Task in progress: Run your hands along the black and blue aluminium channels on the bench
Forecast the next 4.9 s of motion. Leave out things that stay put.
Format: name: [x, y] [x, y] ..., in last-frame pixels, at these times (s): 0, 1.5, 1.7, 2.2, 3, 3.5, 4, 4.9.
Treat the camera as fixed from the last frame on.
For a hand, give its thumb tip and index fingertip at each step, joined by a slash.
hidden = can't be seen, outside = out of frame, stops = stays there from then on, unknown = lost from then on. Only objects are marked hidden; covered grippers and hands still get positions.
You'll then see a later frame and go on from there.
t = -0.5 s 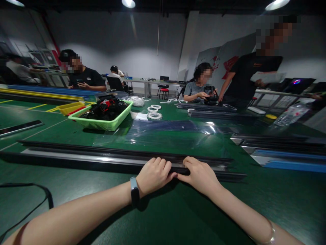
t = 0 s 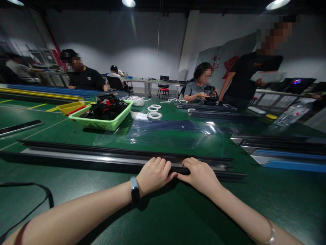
long black aluminium channel: [127, 162] [128, 162] [125, 161] [126, 162] [122, 161] stops
left hand: [175, 174]/[167, 170] [175, 173]/[167, 170] [174, 172]/[167, 168] [176, 176]/[174, 169] [179, 179]/[174, 166] [177, 177]/[168, 170] [177, 175]/[171, 166] [176, 175]/[166, 170]

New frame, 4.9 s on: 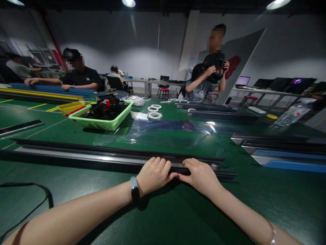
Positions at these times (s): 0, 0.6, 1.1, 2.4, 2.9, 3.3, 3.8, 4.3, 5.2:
long black aluminium channel: [121, 161] [121, 161] [120, 161] [117, 161] [117, 160] [117, 160] [115, 160] [113, 159] [112, 159]
left hand: [176, 175]/[167, 170] [177, 175]/[167, 170] [176, 175]/[167, 170] [177, 179]/[169, 169] [179, 181]/[175, 170] [179, 180]/[175, 170] [179, 178]/[171, 169] stops
right hand: [178, 174]/[184, 166] [178, 174]/[185, 169] [179, 174]/[185, 169] [179, 173]/[189, 171] stops

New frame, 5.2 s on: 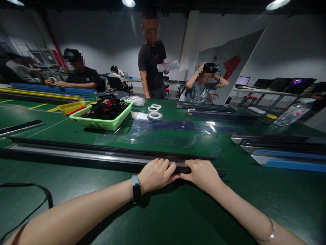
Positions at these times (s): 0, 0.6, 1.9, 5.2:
long black aluminium channel: [112, 158] [109, 156] [104, 158] [88, 159]
left hand: [178, 177]/[172, 169] [176, 170]/[169, 165] [183, 179]/[176, 172] [185, 178]/[177, 173]
right hand: [181, 173]/[188, 169] [177, 173]/[187, 169] [188, 180]/[181, 167] [194, 183]/[195, 175]

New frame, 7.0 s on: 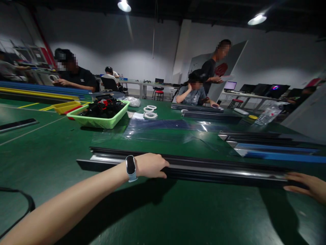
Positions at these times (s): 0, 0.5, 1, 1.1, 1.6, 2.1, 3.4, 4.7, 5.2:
long black aluminium channel: [191, 169] [249, 170] [234, 170] [229, 169] [252, 172] [299, 171] [264, 168] stops
blue aluminium channel: [277, 152] [277, 152] [277, 152] [277, 152] [277, 152] [277, 152] [277, 152] [270, 138] [231, 139]

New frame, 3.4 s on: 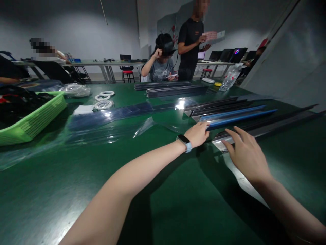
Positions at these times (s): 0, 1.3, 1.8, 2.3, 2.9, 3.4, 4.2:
blue aluminium channel: [238, 116] [218, 119] [166, 135] [9, 225] [64, 210] [86, 197] [102, 196]
left hand: [209, 132]/[211, 126] [185, 121]/[187, 118] [96, 145]/[105, 137] outside outside [1, 235]/[10, 227] [22, 232]/[30, 227]
right hand: [226, 142]/[226, 130] [201, 126]/[210, 105] [160, 133]/[141, 118] [99, 175]/[44, 164] [83, 210]/[60, 185] [73, 210]/[72, 181] [89, 208]/[87, 183]

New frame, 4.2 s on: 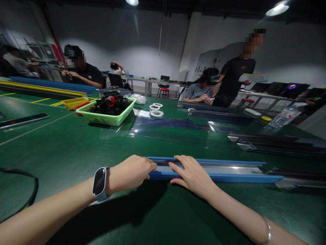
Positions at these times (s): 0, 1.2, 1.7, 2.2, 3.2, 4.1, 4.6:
clear plastic film strip: hidden hidden hidden [162, 132] [168, 132] [177, 126] [195, 157]
left hand: [148, 175]/[150, 175] [154, 141]/[145, 144] [121, 123]/[113, 117] unknown

